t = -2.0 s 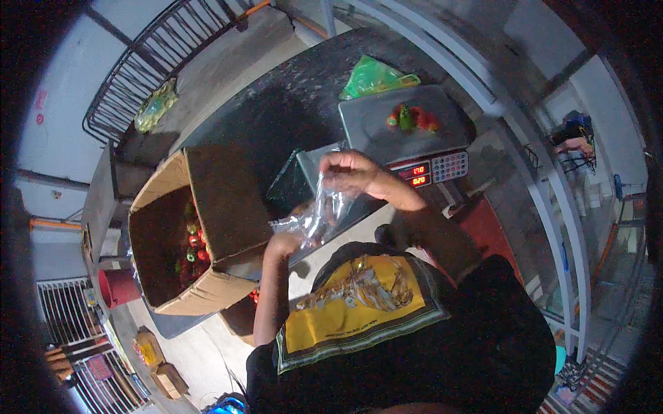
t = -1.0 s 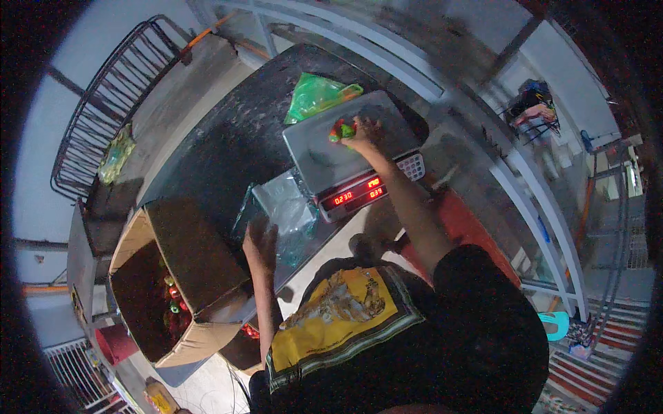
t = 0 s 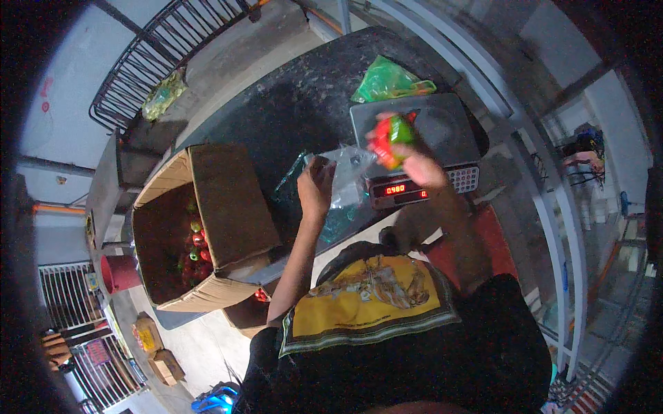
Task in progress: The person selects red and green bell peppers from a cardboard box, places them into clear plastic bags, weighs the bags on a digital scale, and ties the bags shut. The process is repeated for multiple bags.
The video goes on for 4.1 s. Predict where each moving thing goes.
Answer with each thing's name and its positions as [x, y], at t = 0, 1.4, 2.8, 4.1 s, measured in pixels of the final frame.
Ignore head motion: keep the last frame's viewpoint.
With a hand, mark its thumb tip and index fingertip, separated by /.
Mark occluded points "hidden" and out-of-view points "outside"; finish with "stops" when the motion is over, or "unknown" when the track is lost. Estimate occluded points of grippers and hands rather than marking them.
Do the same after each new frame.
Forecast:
clear plastic bag: [344, 174] [326, 172] [315, 191] [264, 161]
handful of red and green bell peppers: [393, 140] [334, 193] [314, 214] [276, 243]
left hand: [327, 166]/[323, 167] [290, 145]/[302, 151] [290, 164]/[299, 170] [217, 144]/[223, 128]
right hand: [391, 149]/[381, 125] [352, 143]/[338, 132] [316, 175]/[319, 170] [307, 138]/[295, 132]

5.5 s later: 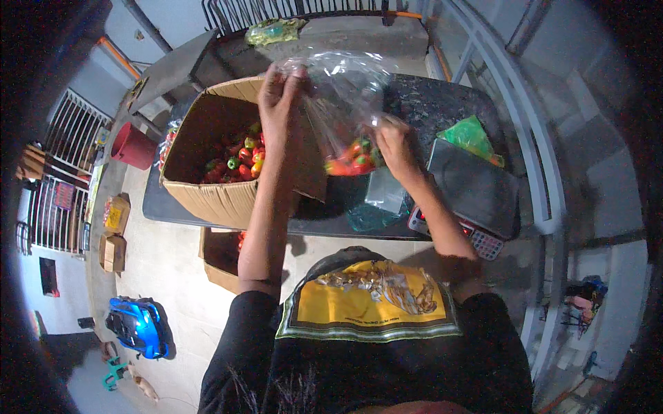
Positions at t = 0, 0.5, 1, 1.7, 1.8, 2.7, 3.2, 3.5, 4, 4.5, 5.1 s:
clear plastic bag: [346, 116] [358, 111] [369, 117] [367, 118] [373, 118] [372, 100] [378, 135] [374, 147] [342, 179] [334, 189] [333, 183]
handful of red and green bell peppers: [351, 161] [382, 154] [357, 164] [354, 150] [361, 153] [354, 133] [377, 162] [360, 169] [334, 189] [320, 204] [318, 202]
left hand: [302, 72]/[305, 71] [305, 79]/[298, 65] [313, 107]/[327, 78] [319, 114]/[360, 108] [328, 117]/[362, 115] [360, 107]/[359, 102] [380, 128]/[380, 140] [377, 136]/[373, 152] [357, 180]/[352, 174] [331, 199]/[343, 182] [338, 180]/[337, 176]
right hand: [370, 135]/[365, 131] [362, 108]/[358, 89] [363, 117]/[357, 103] [375, 82]/[371, 84] [373, 86]/[369, 87] [362, 89]/[354, 88] [391, 70]/[373, 77] [475, 66]/[465, 57] [382, 172]/[386, 175] [399, 198]/[398, 211] [463, 161]/[463, 156]

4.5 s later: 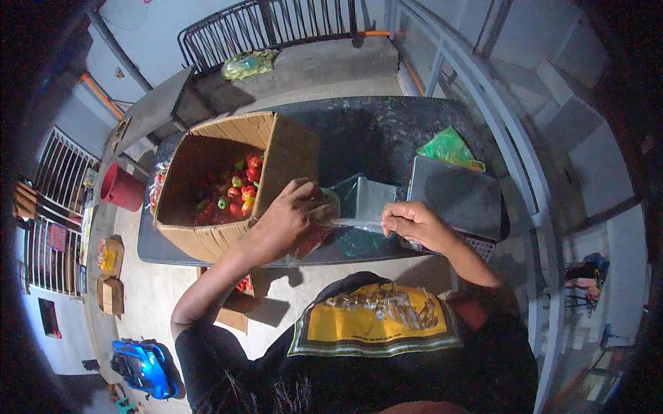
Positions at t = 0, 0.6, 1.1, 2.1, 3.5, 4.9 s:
clear plastic bag: [323, 221] [322, 215] [320, 224] [323, 239] [363, 150] [380, 153]
handful of red and green bell peppers: [312, 237] [310, 235] [310, 238] [319, 251] [364, 151] [374, 159]
left hand: [322, 231]/[332, 214] [326, 212]/[325, 208] [318, 220]/[327, 204] [331, 231]/[333, 221] [349, 142]/[345, 140] [375, 141]/[379, 135]
right hand: [385, 222]/[387, 234] [442, 177]/[443, 171] [446, 180]/[446, 171] [360, 203]/[365, 213] [394, 177]/[392, 180] [411, 156]/[408, 166]

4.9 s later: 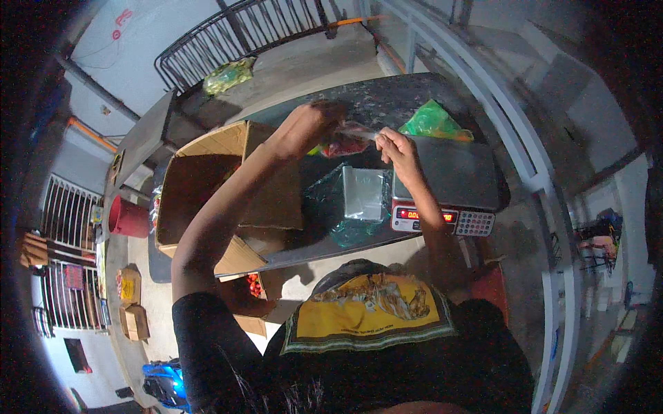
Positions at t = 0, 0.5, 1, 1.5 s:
clear plastic bag: [344, 140] [394, 210] [329, 130] [389, 199]
handful of red and green bell peppers: [339, 147] [393, 218] [321, 132] [385, 206]
left hand: [334, 129]/[338, 122] [383, 194]/[398, 182] [324, 131]/[328, 113] [383, 181]/[384, 175]
right hand: [378, 137]/[379, 147] [372, 155]/[371, 163] [351, 155]/[351, 171] [396, 143]/[391, 144]

